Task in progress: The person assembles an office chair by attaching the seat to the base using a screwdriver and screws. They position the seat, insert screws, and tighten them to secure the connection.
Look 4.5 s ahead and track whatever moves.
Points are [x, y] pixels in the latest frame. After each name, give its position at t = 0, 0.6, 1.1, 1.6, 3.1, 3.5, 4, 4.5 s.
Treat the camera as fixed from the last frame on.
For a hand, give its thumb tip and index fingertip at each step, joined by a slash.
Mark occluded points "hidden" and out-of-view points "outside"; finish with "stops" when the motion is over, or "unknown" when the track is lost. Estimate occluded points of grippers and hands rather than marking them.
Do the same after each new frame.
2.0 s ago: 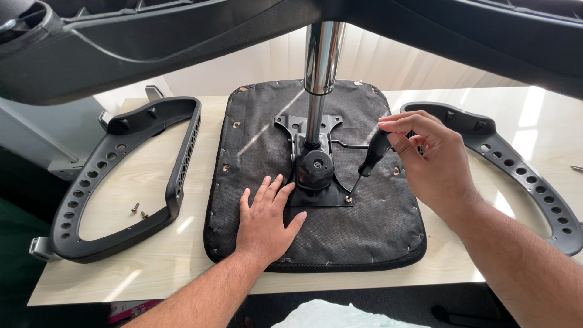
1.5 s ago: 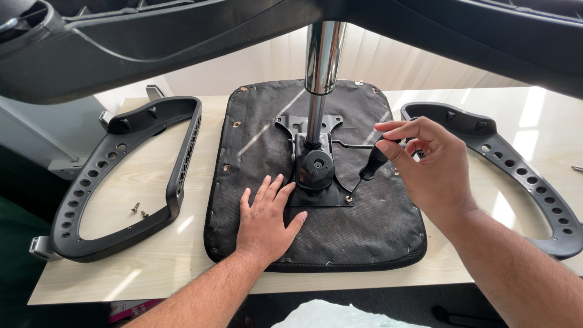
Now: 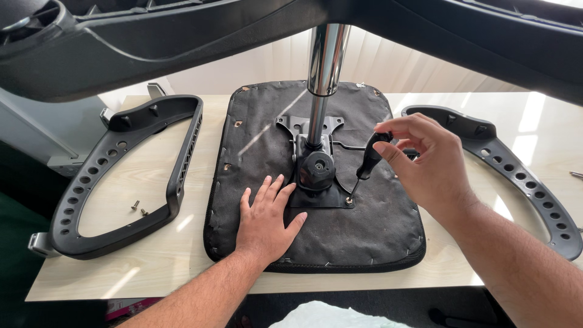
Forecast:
right hand: [374, 147]/[377, 129] [363, 144]/[360, 135] [372, 143]/[379, 135] [381, 141]/[369, 126] [387, 149]/[384, 133] [378, 149]/[383, 136] [385, 155]/[386, 137] [390, 152]/[395, 130]

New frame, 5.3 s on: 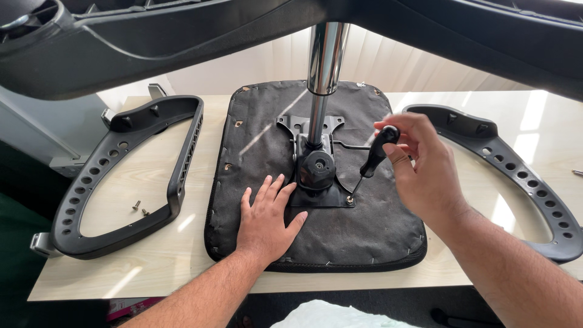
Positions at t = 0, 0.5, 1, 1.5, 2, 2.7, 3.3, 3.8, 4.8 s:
right hand: [382, 146]/[383, 125] [376, 147]/[378, 130] [376, 148]/[378, 130] [383, 146]/[379, 128] [382, 141]/[383, 127] [374, 145]/[384, 132] [377, 149]/[386, 134] [370, 150]/[375, 133] [370, 146]/[381, 131]

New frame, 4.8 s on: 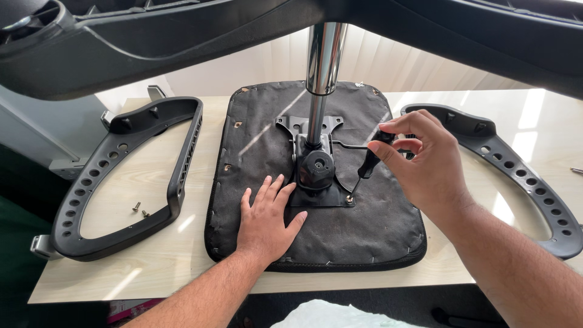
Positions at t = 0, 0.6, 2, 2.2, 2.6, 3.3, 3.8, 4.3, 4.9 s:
right hand: [370, 146]/[381, 131] [365, 152]/[381, 133] [367, 147]/[368, 129] [366, 143]/[364, 126] [386, 137]/[380, 126] [387, 147]/[385, 124] [384, 149]/[377, 127] [366, 159]/[391, 143] [364, 153]/[352, 115]

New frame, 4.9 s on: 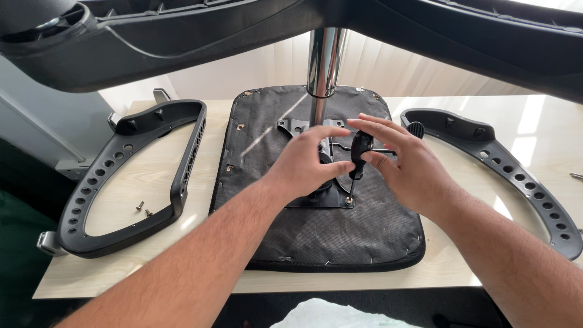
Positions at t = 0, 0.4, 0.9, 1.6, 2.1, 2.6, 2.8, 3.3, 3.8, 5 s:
black-handled screwdriver: [357, 166] [367, 161] stops
left hand: [354, 168]/[343, 139] [382, 165]/[374, 146] [386, 158]/[382, 140] [380, 163]/[374, 151] [385, 168]/[375, 149] [382, 161]/[378, 146] [382, 162]/[374, 148] [384, 163]/[356, 147] [383, 162]/[377, 145] [388, 164]/[377, 143]
right hand: [361, 157]/[350, 121] [367, 154]/[370, 118] [377, 140]/[374, 123] [376, 141]/[374, 125] [374, 139]/[374, 126] [382, 138]/[375, 118] [391, 124]/[394, 104] [367, 143]/[374, 124] [381, 138]/[374, 127] [372, 136]/[367, 126]

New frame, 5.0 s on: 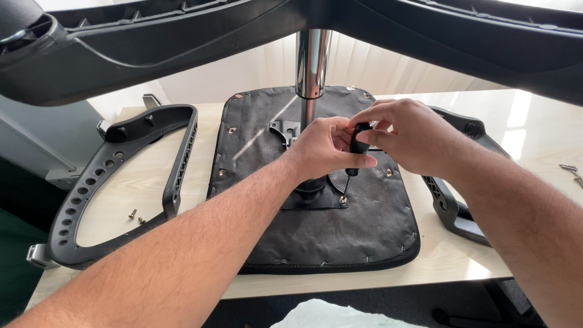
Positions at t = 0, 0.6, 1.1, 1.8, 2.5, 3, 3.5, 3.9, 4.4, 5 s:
left hand: [375, 164]/[365, 144] [369, 160]/[367, 142] [372, 160]/[363, 141] [370, 163]/[360, 151] [372, 165]/[355, 159] [375, 167]/[359, 153] [370, 164]/[364, 148] [373, 169]/[363, 147] [370, 165]/[366, 150] [368, 173]/[365, 155]
right hand: [358, 137]/[353, 127] [370, 139]/[356, 124] [358, 144]/[364, 127] [360, 142]/[357, 120] [363, 137]/[351, 128] [360, 140]/[363, 125] [367, 138]/[361, 120] [360, 142]/[365, 129] [369, 140]/[363, 127] [367, 145]/[365, 131]

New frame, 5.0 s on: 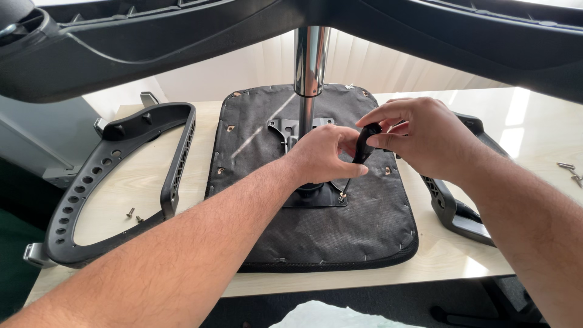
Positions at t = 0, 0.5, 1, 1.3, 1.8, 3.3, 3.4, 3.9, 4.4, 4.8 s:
black-handled screwdriver: [359, 159] [356, 162] [367, 164] [375, 172] [366, 182] [326, 204] [325, 211] [315, 250] [305, 238] [311, 211]
small metal screw: [342, 196] [338, 194] [337, 193] [330, 202] [305, 212] [281, 225] [286, 225] [287, 229] hidden hidden
left hand: [367, 171]/[364, 153] [370, 178]/[352, 159] [368, 134]/[362, 135] [306, 126]/[319, 147] [284, 196]/[313, 201] [277, 224]/[283, 215] [285, 226]/[285, 217] [282, 229]/[283, 226] [280, 232]/[278, 227] [274, 231]/[274, 228]
right hand: [366, 143]/[364, 129] [360, 155]/[362, 138] [383, 151]/[383, 139] [406, 151]/[407, 144] [415, 158]/[405, 153] [324, 212]/[319, 196] [307, 220]/[299, 206] [294, 235]/[290, 227] [301, 243]/[303, 231] [308, 216]/[312, 207]

